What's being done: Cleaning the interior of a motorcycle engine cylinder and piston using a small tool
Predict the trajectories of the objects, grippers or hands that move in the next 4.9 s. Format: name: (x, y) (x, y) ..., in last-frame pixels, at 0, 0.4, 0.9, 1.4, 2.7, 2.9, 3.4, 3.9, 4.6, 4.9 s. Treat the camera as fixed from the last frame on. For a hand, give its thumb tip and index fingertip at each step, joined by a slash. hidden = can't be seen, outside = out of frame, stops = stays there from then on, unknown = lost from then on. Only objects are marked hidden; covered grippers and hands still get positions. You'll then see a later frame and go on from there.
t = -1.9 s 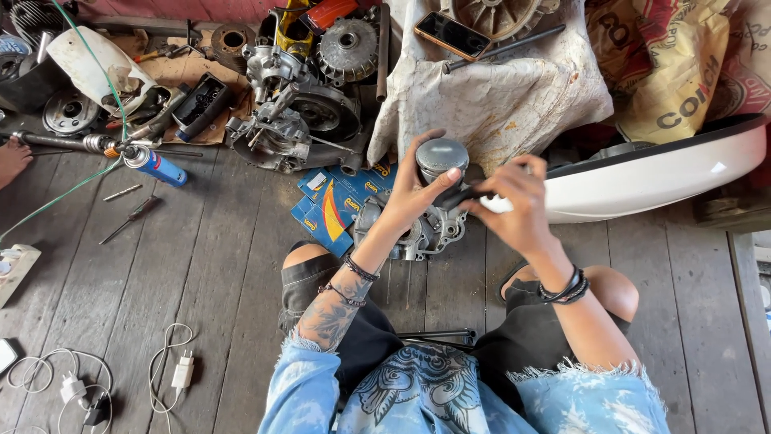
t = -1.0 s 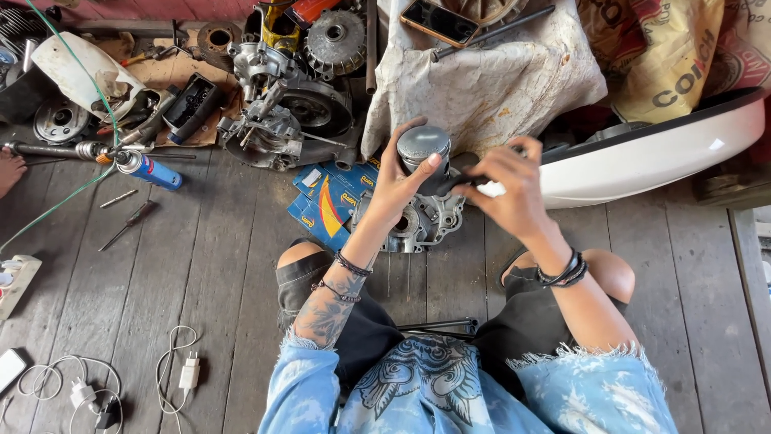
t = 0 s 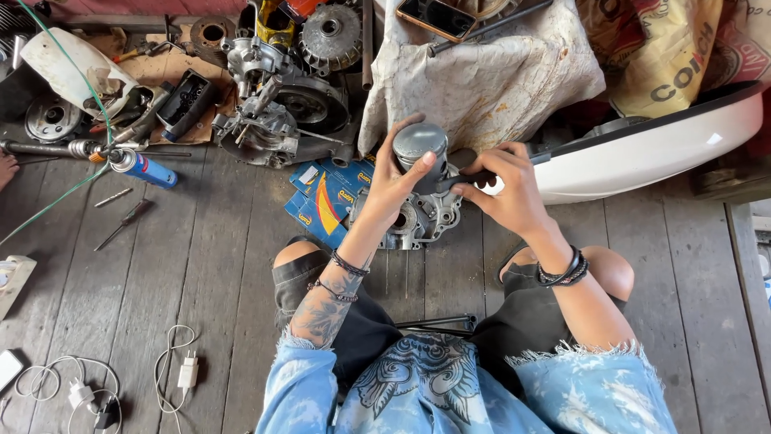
silver metal piston: (422, 153) (419, 151) (421, 152) (422, 154) (421, 165) (416, 165) (410, 170) stops
dark gray abrasive strip: (470, 178) (472, 175) (485, 174) (484, 177) (485, 165) (470, 182) (465, 187) (457, 196) (465, 189) (463, 191)
left hand: (434, 154)/(420, 113) (431, 150)/(416, 111) (429, 149)/(417, 112) (433, 154)/(421, 114) (419, 149)/(426, 117) (396, 136)/(419, 117) (386, 135)/(418, 132) (378, 139)/(402, 129) (382, 144)/(406, 132) (389, 149)/(413, 135)
right hand: (450, 192)/(468, 176) (452, 184)/(467, 173) (456, 176)/(475, 174) (459, 178)/(476, 181) (466, 160)/(473, 159) (448, 182)/(457, 176) (449, 185)/(459, 185) (439, 196)/(450, 195) (443, 188)/(455, 188) (443, 191)/(456, 189)

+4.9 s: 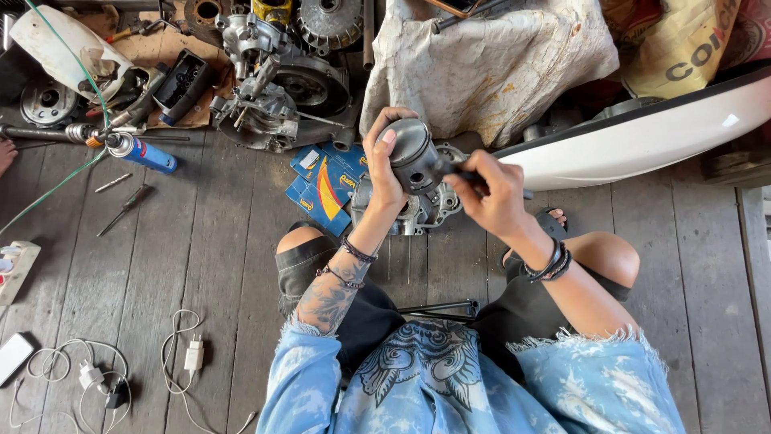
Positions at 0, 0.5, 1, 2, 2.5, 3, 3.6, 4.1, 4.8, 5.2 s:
silver metal piston: (414, 157) (420, 159) (417, 162) (420, 162) (425, 166) (431, 171) (437, 182) (433, 178) (439, 145) (461, 146)
dark gray abrasive strip: (469, 177) (474, 171) (472, 173) (470, 177) (483, 164) (486, 179) (492, 185) (504, 156) (479, 163) (514, 152)
left hand: (392, 133)/(418, 119) (398, 135)/(423, 122) (366, 132)/(419, 113) (382, 141)/(410, 97) (387, 138)/(418, 99) (414, 144)/(431, 96) (443, 169)/(451, 106) (447, 166)/(460, 121) (405, 114)/(423, 105) (436, 137)/(447, 113)
right hand: (448, 178)/(462, 175) (455, 166)/(467, 168) (452, 170)/(466, 170) (448, 175)/(463, 176) (459, 163)/(469, 156) (463, 188)/(470, 172) (469, 203)/(486, 186) (481, 162)/(504, 156) (432, 177)/(462, 130) (475, 151)/(479, 130)

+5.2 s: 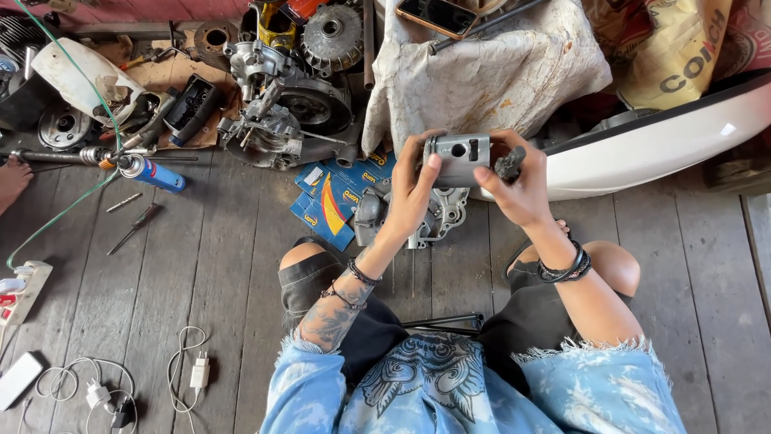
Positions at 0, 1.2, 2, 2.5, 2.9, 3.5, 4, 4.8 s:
silver metal piston: (458, 160) (487, 167) (487, 170) (490, 174) (481, 174) (486, 186) (455, 157) (444, 153)
dark gray abrasive strip: (510, 165) (550, 170) (553, 179) (557, 180) (550, 188) (552, 189) (523, 159) (486, 188)
left hand: (433, 153)/(443, 129) (477, 204)/(459, 137) (477, 206)/(458, 139) (473, 201)/(463, 158) (465, 207)/(457, 151) (448, 175)/(489, 203) (427, 163)/(461, 165) (423, 158)/(424, 150)
right hand: (471, 165)/(475, 144) (507, 180)/(497, 140) (510, 195)/(500, 140) (514, 195)/(499, 146) (499, 209)/(497, 143) (508, 215)/(491, 138) (558, 149)/(507, 151) (467, 189)/(490, 193)

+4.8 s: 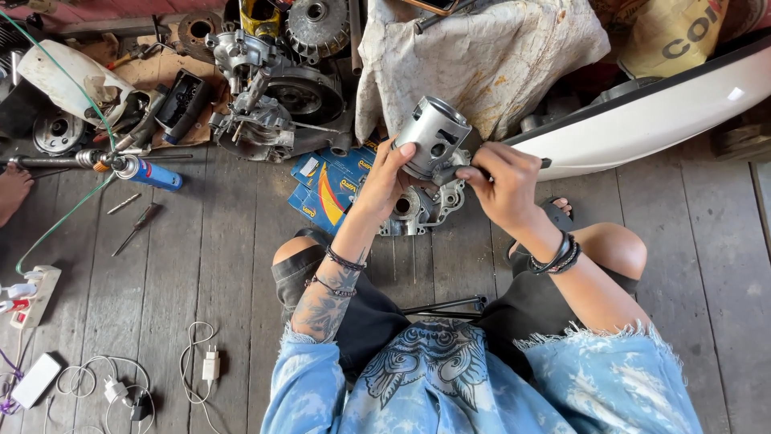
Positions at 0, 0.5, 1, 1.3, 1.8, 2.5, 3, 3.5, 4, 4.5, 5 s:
dark gray abrasive strip: (475, 172) (496, 149) (492, 153) (497, 146) (496, 151) (496, 147) (489, 151) (471, 172) (480, 161) (503, 143) (473, 162)
left hand: (410, 144)/(411, 135) (411, 146)/(423, 137) (415, 147)/(437, 141) (415, 146)/(436, 148) (414, 144)/(433, 148) (406, 140)/(432, 149) (399, 136)/(438, 157) (393, 133)/(434, 155) (403, 137)/(436, 144) (416, 144)/(440, 145) (410, 143)/(408, 114)
right hand: (455, 174)/(481, 177) (479, 152)/(502, 158) (477, 154)/(499, 161) (487, 144)/(509, 157) (483, 150)/(503, 161) (481, 145)/(507, 158) (482, 150)/(497, 162) (452, 177)/(473, 179) (456, 167)/(483, 170) (491, 141)/(511, 155) (456, 163)/(482, 169)

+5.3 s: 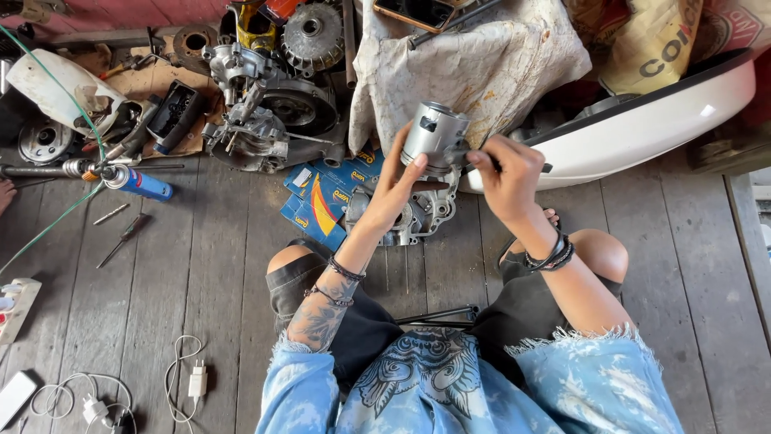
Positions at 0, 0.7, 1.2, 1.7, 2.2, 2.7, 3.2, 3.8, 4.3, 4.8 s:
dark gray abrasive strip: (479, 158) (504, 141) (484, 157) (471, 168) (473, 167) (474, 165) (479, 162) (490, 154) (477, 164) (468, 169)
left hand: (420, 155)/(418, 120) (445, 174)/(420, 129) (445, 175)/(412, 128) (437, 179)/(400, 125) (444, 180)/(405, 127) (442, 180)/(406, 128) (439, 178)/(410, 129) (434, 178)/(417, 137) (424, 165)/(412, 131) (418, 160)/(411, 127)
right hand: (467, 156)/(486, 168) (489, 136)/(512, 154) (464, 157)/(489, 167) (454, 166)/(479, 178) (453, 168)/(479, 176) (456, 167)/(484, 176) (460, 161)/(487, 171) (476, 152)/(497, 165) (458, 166)/(482, 172) (453, 166)/(479, 175)

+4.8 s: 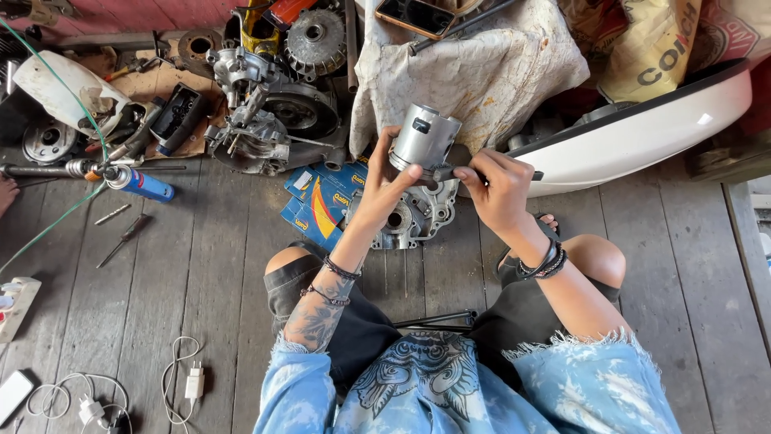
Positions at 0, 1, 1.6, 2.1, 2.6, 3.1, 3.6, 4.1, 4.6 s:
silver metal piston: (423, 141) (426, 149) (430, 153) (430, 155) (430, 153) (430, 154) (429, 154) (428, 152) (431, 160)
dark gray abrasive strip: (467, 174) (482, 157) (497, 150) (487, 163) (497, 149) (496, 153) (485, 162) (491, 154) (493, 161)
left hand: (418, 164)/(411, 132) (420, 160)/(416, 134) (436, 183)/(418, 139) (438, 187)/(420, 144) (440, 187)/(417, 139) (444, 189)/(418, 140) (443, 188)/(416, 139) (445, 183)/(415, 137) (431, 189)/(423, 145)
right hand: (452, 170)/(478, 180) (465, 165)/(481, 159) (481, 163)/(501, 150) (472, 182)/(492, 163) (482, 162)/(506, 149) (478, 168)/(504, 154) (466, 176)/(495, 161) (469, 168)/(502, 152) (473, 177)/(498, 162)

